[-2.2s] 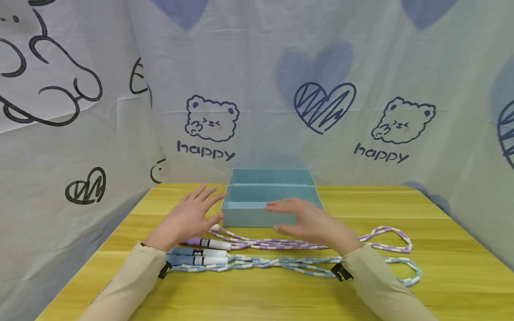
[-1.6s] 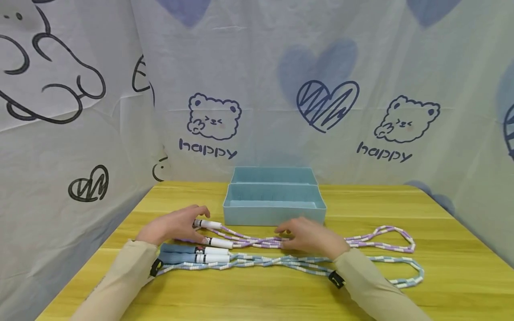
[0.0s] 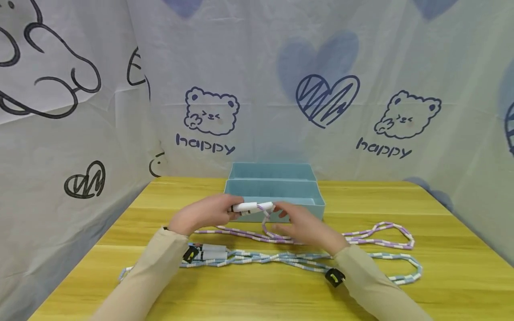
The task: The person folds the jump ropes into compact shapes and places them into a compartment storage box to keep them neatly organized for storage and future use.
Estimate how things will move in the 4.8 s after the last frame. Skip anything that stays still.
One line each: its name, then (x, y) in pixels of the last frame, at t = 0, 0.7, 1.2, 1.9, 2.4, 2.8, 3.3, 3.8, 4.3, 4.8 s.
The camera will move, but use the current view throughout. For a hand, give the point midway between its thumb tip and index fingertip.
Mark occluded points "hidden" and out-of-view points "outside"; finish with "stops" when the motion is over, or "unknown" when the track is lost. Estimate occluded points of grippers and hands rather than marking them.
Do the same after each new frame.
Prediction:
purple and white beaded jump rope: (273, 235) (304, 232) (311, 225) (307, 200) (306, 184) (306, 158) (296, 188) (296, 202) (291, 217) (291, 210)
left hand: (238, 213) (255, 203) (255, 204) (246, 204) (237, 191) (247, 180) (281, 204) (286, 202) (279, 218) (271, 219)
right hand: (268, 213) (290, 197) (305, 192) (323, 189) (337, 186) (343, 170) (299, 186) (287, 197) (293, 199) (311, 188)

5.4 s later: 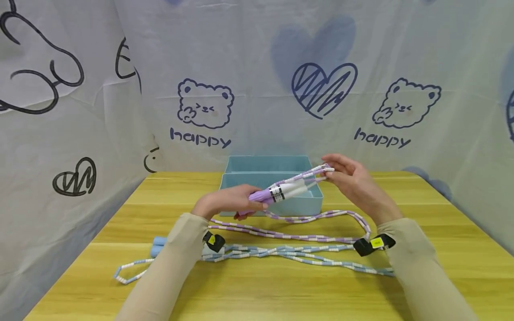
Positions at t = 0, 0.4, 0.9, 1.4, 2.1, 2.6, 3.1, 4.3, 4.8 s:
purple and white beaded jump rope: (281, 193) (276, 187) (273, 185) (285, 191) (273, 184) (274, 200) (278, 198) (281, 203) (291, 208)
left hand: (265, 206) (262, 198) (264, 192) (271, 201) (264, 195) (268, 206) (264, 206) (261, 211) (278, 209)
right hand: (318, 167) (315, 167) (285, 197) (275, 211) (270, 217) (271, 206) (288, 193) (327, 195) (325, 166)

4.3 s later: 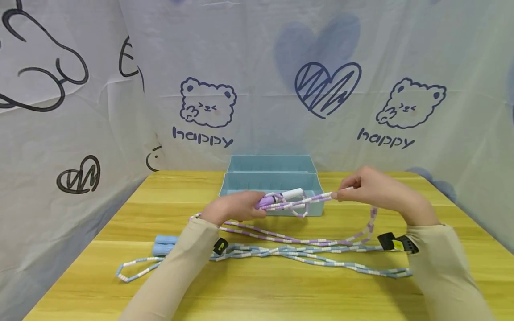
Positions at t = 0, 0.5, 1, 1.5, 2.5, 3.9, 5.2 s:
purple and white beaded jump rope: (283, 203) (293, 208) (296, 214) (296, 206) (290, 192) (271, 174) (271, 180)
left hand: (263, 211) (279, 209) (283, 213) (287, 199) (280, 193) (261, 173) (262, 179)
right hand: (329, 196) (327, 167) (321, 174) (319, 184) (320, 195) (304, 226) (292, 214)

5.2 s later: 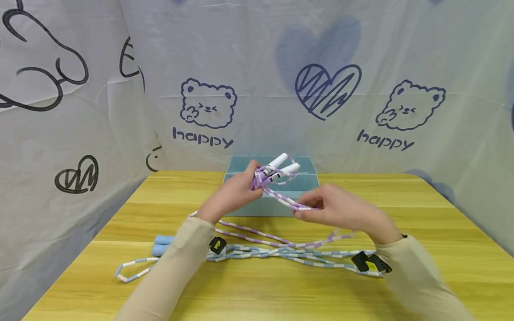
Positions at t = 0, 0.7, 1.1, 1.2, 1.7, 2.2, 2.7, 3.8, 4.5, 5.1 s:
purple and white beaded jump rope: (271, 181) (281, 195) (283, 197) (283, 197) (286, 202) (292, 203) (295, 193) (283, 176) (278, 176) (282, 185)
left hand: (262, 180) (274, 199) (269, 199) (269, 199) (273, 202) (282, 195) (287, 190) (271, 171) (271, 173) (274, 186)
right hand: (292, 215) (283, 193) (301, 181) (304, 179) (320, 176) (328, 175) (331, 173) (306, 209) (308, 216) (292, 198)

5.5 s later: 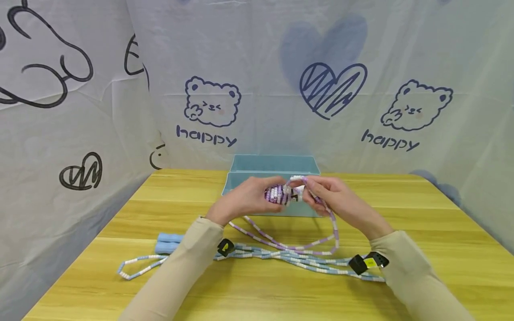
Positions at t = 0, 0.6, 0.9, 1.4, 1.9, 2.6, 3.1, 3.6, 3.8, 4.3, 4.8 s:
purple and white beaded jump rope: (288, 194) (288, 193) (287, 195) (288, 195) (288, 196) (292, 202) (300, 204) (302, 203) (301, 196) (292, 184) (289, 173)
left hand: (284, 194) (283, 195) (286, 195) (279, 198) (272, 199) (283, 199) (296, 199) (298, 200) (293, 194) (284, 182) (279, 171)
right hand: (296, 185) (292, 194) (291, 198) (294, 198) (316, 190) (330, 169) (334, 170) (329, 171) (325, 174) (316, 192) (306, 198)

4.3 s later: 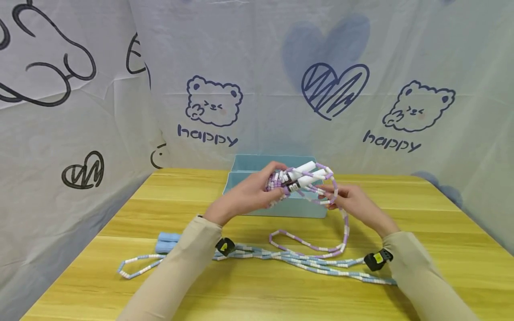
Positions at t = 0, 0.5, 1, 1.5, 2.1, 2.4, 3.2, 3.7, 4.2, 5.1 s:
purple and white beaded jump rope: (293, 184) (290, 172) (285, 169) (279, 167) (282, 177) (285, 183) (290, 195) (293, 198) (297, 199) (303, 206)
left hand: (285, 181) (280, 170) (276, 169) (270, 168) (272, 174) (277, 180) (282, 197) (293, 195) (279, 202) (297, 198)
right hand: (317, 192) (307, 198) (304, 208) (302, 220) (299, 211) (295, 196) (297, 185) (295, 184) (312, 178) (328, 170)

